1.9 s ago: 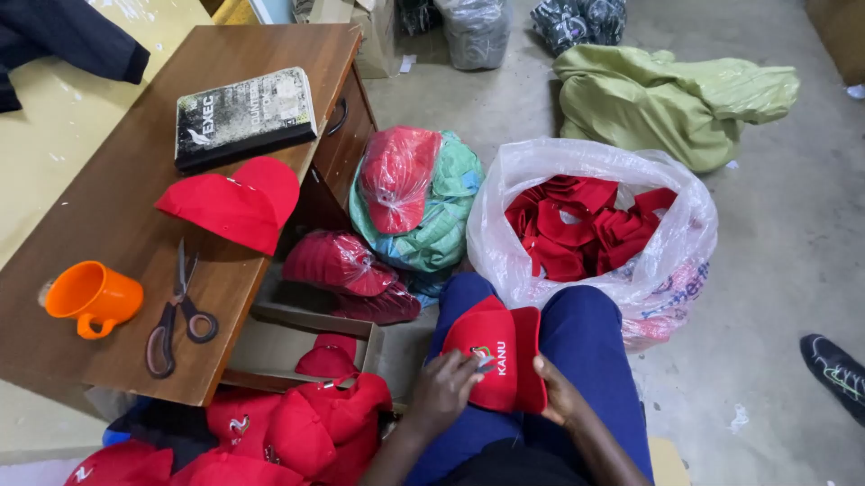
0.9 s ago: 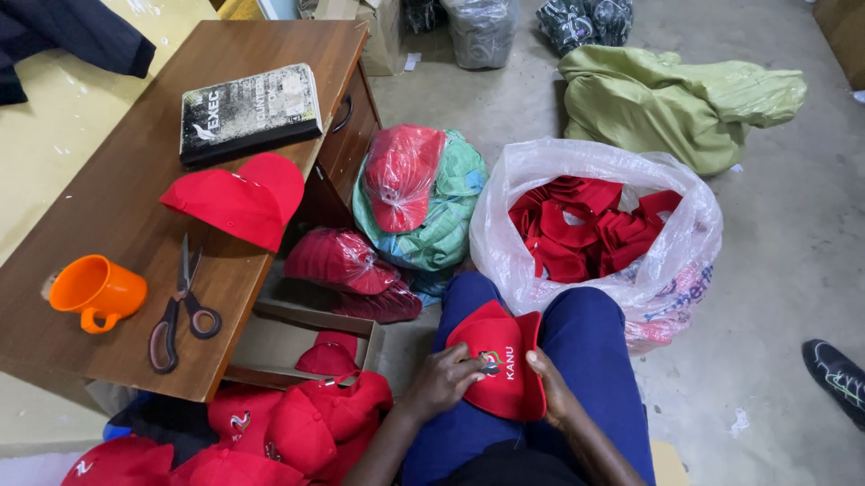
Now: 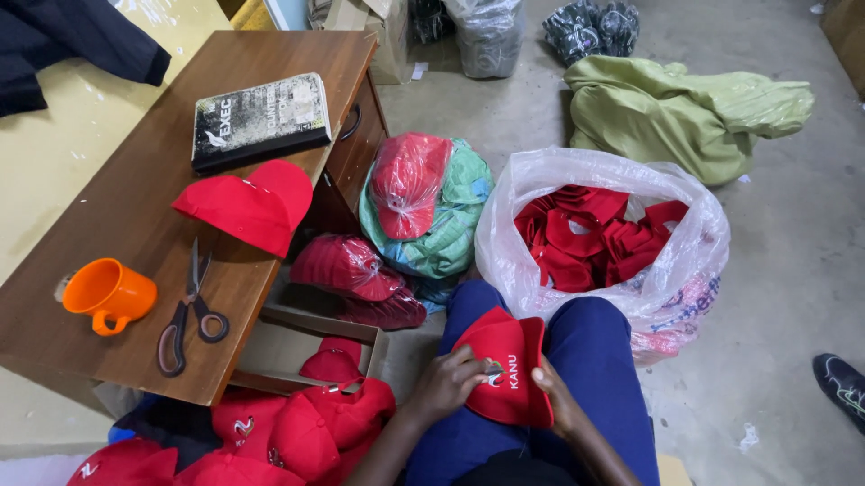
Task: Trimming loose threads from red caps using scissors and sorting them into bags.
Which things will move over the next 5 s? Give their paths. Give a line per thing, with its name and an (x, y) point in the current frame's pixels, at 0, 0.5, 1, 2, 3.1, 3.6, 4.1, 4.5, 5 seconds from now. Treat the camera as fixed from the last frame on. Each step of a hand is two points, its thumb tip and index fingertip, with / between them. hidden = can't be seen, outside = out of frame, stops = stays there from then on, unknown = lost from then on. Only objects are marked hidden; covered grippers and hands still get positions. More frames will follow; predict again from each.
red KANU cap: (503, 369) (500, 370) (500, 370) (501, 371) (504, 367) (514, 358) (392, 405) outside hidden
small purple thread snips: (485, 371) (472, 371) (470, 374) (474, 369) (474, 367) (438, 353) (478, 335) (504, 323) (532, 310)
left hand: (485, 376)/(490, 366) (475, 377)/(477, 355) (469, 381)/(472, 363) (469, 374)/(473, 366) (473, 374)/(475, 358) (461, 346)/(451, 330) (361, 394)/(347, 400) (293, 380)/(278, 397) (539, 294)/(545, 299)
right hand: (536, 372)/(509, 340) (526, 381)/(504, 346) (527, 385)/(508, 345) (528, 391)/(510, 347) (534, 390)/(514, 343) (566, 394)/(555, 367) (500, 395)/(494, 381) (508, 381)/(503, 382) (561, 328)/(559, 329)

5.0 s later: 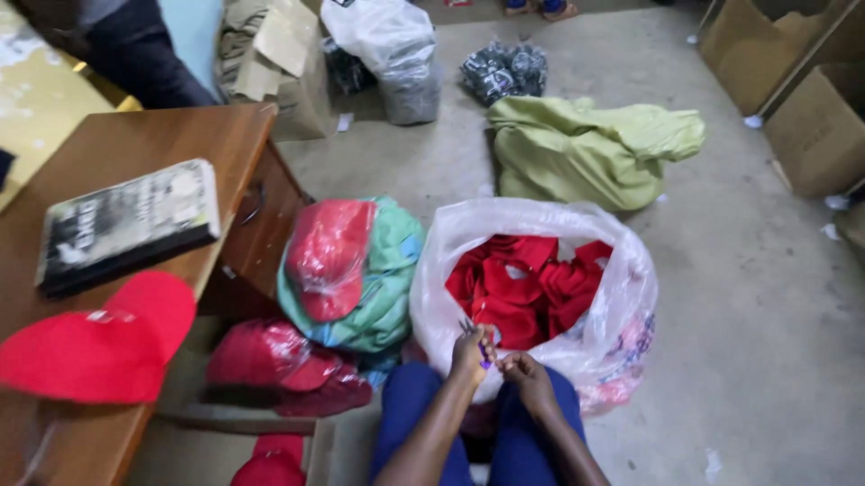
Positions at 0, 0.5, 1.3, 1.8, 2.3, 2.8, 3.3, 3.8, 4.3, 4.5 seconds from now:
large white plastic bag of caps: (534, 304) (534, 304) (534, 304) (534, 304) (534, 304) (534, 304) (572, 241) (567, 258) (559, 264) (559, 264)
stack of red caps: hidden (498, 343) (508, 309) (527, 307) (555, 291) (555, 277) (539, 278) stops
left hand: (483, 322)/(490, 327) (498, 365)/(496, 365) (509, 319)/(506, 320) (492, 285)/(495, 283) (526, 270)/(517, 278) (524, 253)/(525, 254) (526, 270)/(525, 260) (520, 276)/(515, 261) (524, 276)/(521, 261) (523, 275)/(522, 262)
right hand: (504, 363)/(503, 363) (555, 342)/(550, 348) (528, 350)/(524, 346) (543, 324)/(547, 330) (579, 296)/(577, 292) (596, 282)/(579, 285) (621, 283)/(667, 302) (630, 293)/(664, 308) (618, 292)/(604, 276) (628, 272)/(630, 269)

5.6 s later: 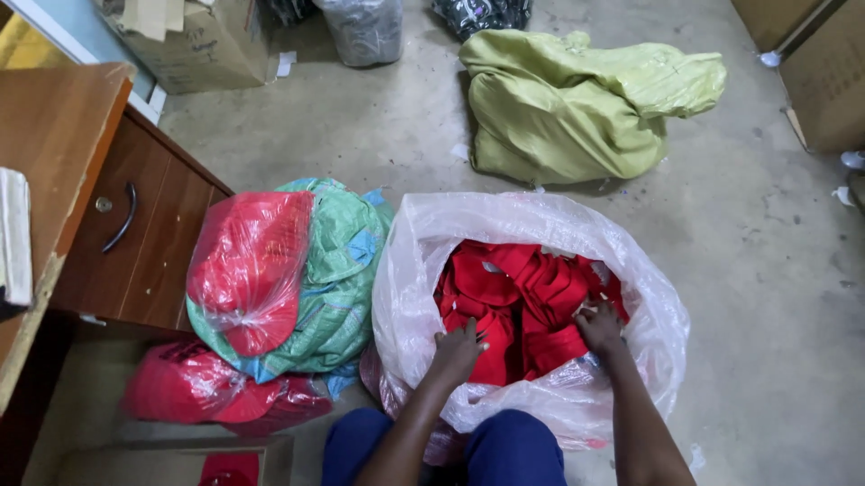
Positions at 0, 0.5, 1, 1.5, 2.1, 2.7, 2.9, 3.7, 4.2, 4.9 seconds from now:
small purple thread snips: hidden (461, 351) hidden hidden (308, 446) hidden hidden hidden hidden hidden
stack of red caps: (487, 344) (468, 354) outside outside outside outside outside outside outside outside
stack of red caps: (557, 331) (557, 413) outside outside hidden hidden hidden hidden hidden hidden
left hand: (487, 345)/(473, 317) (457, 351)/(460, 340) outside outside (320, 446)/(340, 441) outside outside outside outside outside
right hand: (574, 313)/(574, 315) (580, 345)/(579, 362) (596, 360)/(595, 396) (399, 394)/(398, 383) (390, 452)/(378, 445) outside outside outside outside outside

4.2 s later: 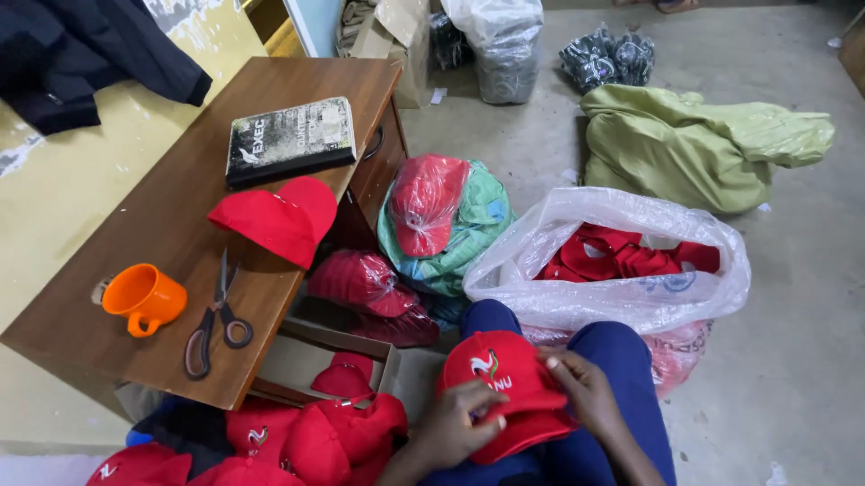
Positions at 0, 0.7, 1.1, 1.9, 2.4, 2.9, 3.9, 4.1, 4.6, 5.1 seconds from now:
small purple thread snips: hidden hidden hidden hidden (445, 368) (477, 384) (474, 377) (476, 377) (482, 380) (484, 382)
red KANU cap: (497, 378) (520, 352) (522, 351) (517, 354) (506, 377) (508, 378) (508, 381) stops
left hand: (503, 418)/(507, 405) (576, 428)/(559, 380) (477, 386)/(486, 379) (526, 408)/(517, 386) (457, 367)/(442, 327) (481, 396)/(481, 369) (477, 395)/(486, 372) (475, 393)/(486, 375) (480, 388)/(487, 373) (481, 386)/(489, 375)
right hand: (549, 362)/(536, 357) (577, 438)/(545, 420) (532, 355)/(536, 371) (536, 376)/(508, 354) (539, 393)/(508, 354) (544, 378)/(516, 365) (541, 381)/(512, 364) stops

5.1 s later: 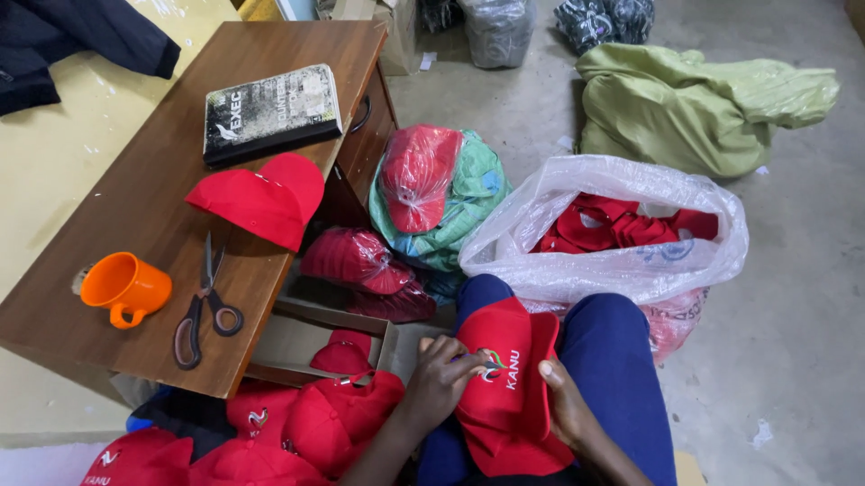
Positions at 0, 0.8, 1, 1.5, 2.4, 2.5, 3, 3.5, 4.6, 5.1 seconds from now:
small purple thread snips: (482, 363) (500, 387) (504, 382) (505, 379) (501, 376) (504, 374) (502, 371) (502, 370) (493, 382) (500, 379)
left hand: (480, 367)/(487, 356) (504, 396)/(494, 368) (511, 392)/(501, 366) (513, 393)/(499, 366) (503, 388)/(500, 363) (504, 388)/(502, 363) (509, 386)/(495, 362) (505, 383)/(499, 359) (491, 392)/(499, 368) (498, 386)/(505, 370)
right hand: (536, 363)/(506, 339) (545, 365)/(513, 349) (545, 366)/(513, 348) (541, 368)/(507, 357) (536, 365)/(510, 353) (538, 365)/(507, 350) (538, 367)/(519, 366) (541, 365)/(511, 347) stops

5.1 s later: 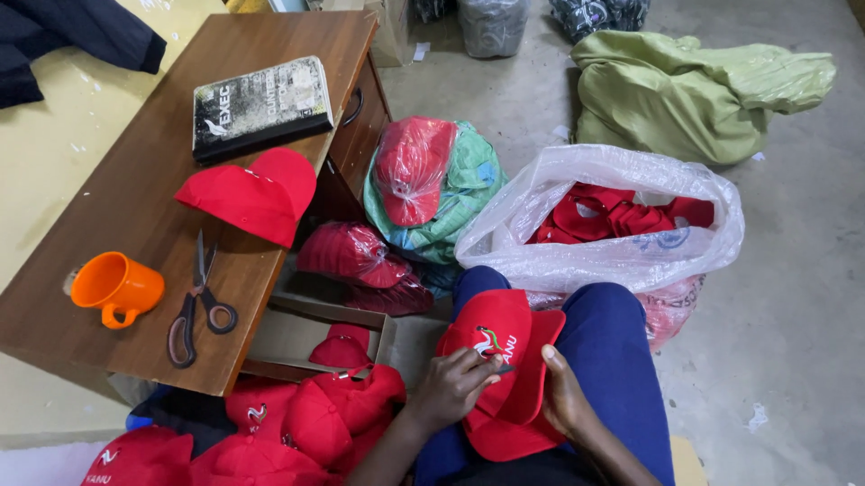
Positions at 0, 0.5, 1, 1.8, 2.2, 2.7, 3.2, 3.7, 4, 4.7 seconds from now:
right hand: (541, 346)/(508, 339) (543, 344)/(511, 336) (544, 353)/(507, 343) (538, 363)/(509, 341) (540, 363)/(509, 344) (540, 365)/(512, 338) (537, 365)/(512, 338) stops

